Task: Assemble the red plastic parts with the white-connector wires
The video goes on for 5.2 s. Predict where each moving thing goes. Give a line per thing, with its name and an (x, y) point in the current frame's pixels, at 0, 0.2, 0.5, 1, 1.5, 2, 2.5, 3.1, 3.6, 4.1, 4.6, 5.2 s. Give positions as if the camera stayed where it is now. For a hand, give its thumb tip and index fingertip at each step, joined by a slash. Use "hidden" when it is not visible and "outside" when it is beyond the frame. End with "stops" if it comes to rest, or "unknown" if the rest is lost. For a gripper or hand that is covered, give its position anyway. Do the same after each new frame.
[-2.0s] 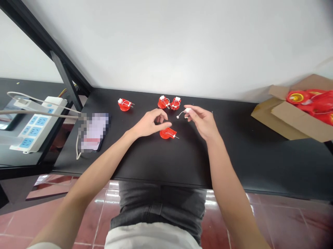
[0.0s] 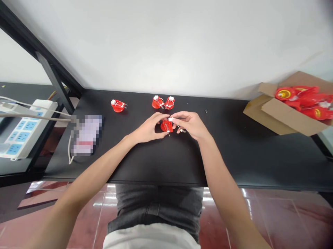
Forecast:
red plastic part: (166, 126) (167, 126) (167, 127) (167, 126) (167, 127) (165, 125) (162, 126) (162, 128) (161, 125) stops
white-connector wire: (171, 120) (169, 120) (168, 120) (167, 120) (167, 121) (168, 120) (168, 122) (162, 125) (165, 125) stops
left hand: (167, 134)/(172, 118) (167, 134)/(172, 118) (167, 133)/(172, 119) (167, 133)/(172, 118) (168, 133)/(171, 118) (166, 131)/(170, 120) (167, 133)/(169, 121) (168, 132)/(169, 126) (165, 124)/(167, 124) (165, 124)/(167, 124) (165, 123)/(167, 124) (166, 125)/(166, 125)
right hand: (171, 121)/(170, 119) (168, 121)/(168, 120) (167, 121)/(168, 120) (166, 121)/(167, 121) (166, 121)/(167, 122) (173, 126)/(171, 121) (171, 126)/(172, 123) (166, 126)/(170, 125) (166, 125)/(168, 123) (167, 123)/(169, 125) (167, 124)/(168, 126) (167, 127)/(167, 128)

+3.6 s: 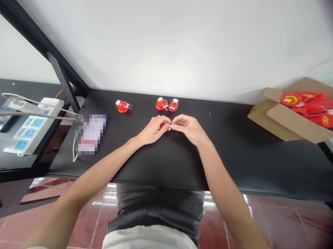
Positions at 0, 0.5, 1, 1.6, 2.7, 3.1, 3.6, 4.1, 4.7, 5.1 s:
white-connector wire: (169, 127) (170, 126) (169, 126) (169, 127) (162, 132) (162, 131) (163, 135) (165, 130) (167, 124) (166, 124)
left hand: (169, 125)/(171, 126) (169, 126)/(171, 126) (169, 124)/(171, 125) (169, 127)/(170, 127) (171, 123)/(169, 123) (170, 123)/(169, 123) (171, 127)/(169, 124) (168, 121)/(166, 120) (169, 118)/(169, 119) (171, 123)/(170, 122)
right hand: (170, 127)/(172, 124) (171, 125)/(172, 127) (171, 126)/(172, 127) (170, 128)/(171, 129) (168, 126)/(169, 128) (169, 125)/(170, 128) (169, 126)/(169, 128) (161, 134)/(162, 135) (170, 124)/(170, 126) (171, 125)/(170, 128)

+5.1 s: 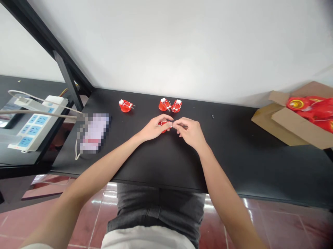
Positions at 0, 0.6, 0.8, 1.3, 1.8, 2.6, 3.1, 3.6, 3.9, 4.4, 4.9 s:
right hand: (174, 126)/(173, 129) (176, 127)/(173, 131) (176, 126)/(172, 131) (174, 125)/(173, 127) (176, 123)/(172, 128) (177, 125)/(173, 130) (176, 125)/(172, 129) (173, 125)/(172, 128) (173, 125)/(172, 127) (174, 125)/(172, 128) (210, 112)/(212, 111)

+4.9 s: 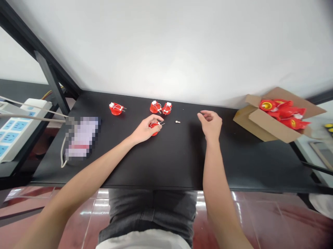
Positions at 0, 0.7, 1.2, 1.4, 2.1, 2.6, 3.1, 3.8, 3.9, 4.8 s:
red plastic part: (155, 128) (156, 128) (156, 127) (155, 127) (151, 121) (150, 123) (150, 123) (151, 123) (152, 122) (144, 115)
red plastic part: (116, 109) (116, 109) (116, 109) (116, 109) (116, 109) (113, 106) (139, 110) (149, 112) (149, 111) (143, 106)
red plastic part: (166, 109) (166, 109) (166, 109) (166, 109) (166, 109) (165, 108) (171, 115) (171, 115) (170, 115) (160, 131)
white-connector wire: (155, 124) (154, 127) (153, 127) (153, 127) (153, 119) (148, 120) (148, 120) (152, 120) (151, 119) (141, 113)
white-connector wire: (168, 105) (168, 105) (168, 105) (168, 105) (168, 105) (171, 108) (173, 111) (173, 111) (172, 111) (156, 131)
small white plastic pin: (178, 122) (191, 118) hidden hidden hidden hidden hidden hidden hidden hidden
left hand: (162, 128)/(162, 123) (164, 130)/(164, 128) (164, 130)/(164, 127) (163, 130)/(163, 123) (147, 116)/(151, 109) (116, 104)/(114, 93) (138, 110)/(139, 100) (147, 115)/(149, 117) (155, 123)/(155, 122) (164, 133)/(166, 126)
right hand: (198, 114)/(199, 113) (188, 115)/(187, 116) (281, 105)/(290, 111) (288, 102)/(297, 107) (167, 105)/(169, 97) (157, 108)/(155, 105) (169, 114)/(168, 107) (173, 114)/(173, 110) (171, 116)/(170, 110) (165, 128)/(166, 131)

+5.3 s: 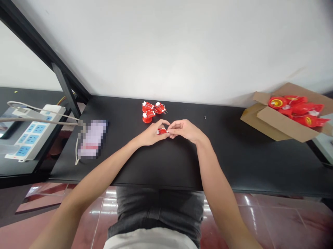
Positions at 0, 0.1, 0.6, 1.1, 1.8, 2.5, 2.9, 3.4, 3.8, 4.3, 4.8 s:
red plastic part: (162, 131) (162, 131) (163, 128) (163, 128) (165, 133) (166, 128) (166, 128) (166, 132) (165, 132) (170, 126) (169, 127)
white-connector wire: (159, 132) (159, 132) (159, 129) (159, 130) (161, 128) (162, 125) (162, 125) (165, 127) (164, 127) (162, 122) (163, 123)
left hand: (171, 135)/(170, 128) (170, 135)/(170, 128) (166, 134)/(168, 119) (168, 132)/(169, 128) (165, 134)/(163, 130) (164, 127)/(163, 127) (163, 125)/(163, 126) (165, 130)/(169, 130) (165, 128)/(166, 129) (161, 122)/(163, 121) (164, 126)/(166, 123)
right hand: (166, 132)/(168, 132) (166, 131)/(167, 132) (168, 122)/(169, 121) (169, 128)/(169, 130) (165, 129)/(165, 126) (164, 132)/(166, 125) (165, 132)/(166, 124) (169, 132)/(170, 124) (167, 133)/(168, 127) (171, 127)/(170, 125) (170, 126)/(170, 128)

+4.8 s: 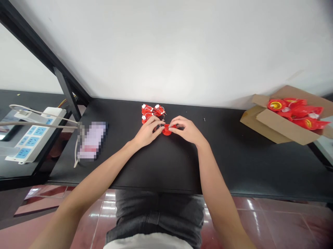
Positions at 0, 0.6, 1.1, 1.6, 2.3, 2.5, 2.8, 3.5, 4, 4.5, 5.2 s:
red plastic part: (168, 130) (169, 129) (165, 134) (167, 135) (168, 134) (168, 134) (168, 134) (168, 135) (166, 134) (181, 119) (180, 119)
left hand: (164, 128)/(165, 125) (157, 122)/(160, 118) (169, 134)/(168, 132) (168, 131)/(166, 133) (167, 132)/(166, 133) (168, 132)/(168, 133) (168, 133)/(168, 134) (169, 133)/(168, 134) (148, 119)/(150, 113) (154, 123)/(153, 118) (154, 121)/(153, 116)
right hand: (169, 129)/(170, 130) (174, 128)/(173, 130) (169, 131)/(168, 136) (167, 132)/(168, 137) (175, 124)/(174, 125) (176, 121)/(174, 126) (175, 121)/(176, 124) (167, 131)/(170, 132) (167, 139)/(164, 131) (181, 123)/(187, 113) (158, 137)/(156, 127)

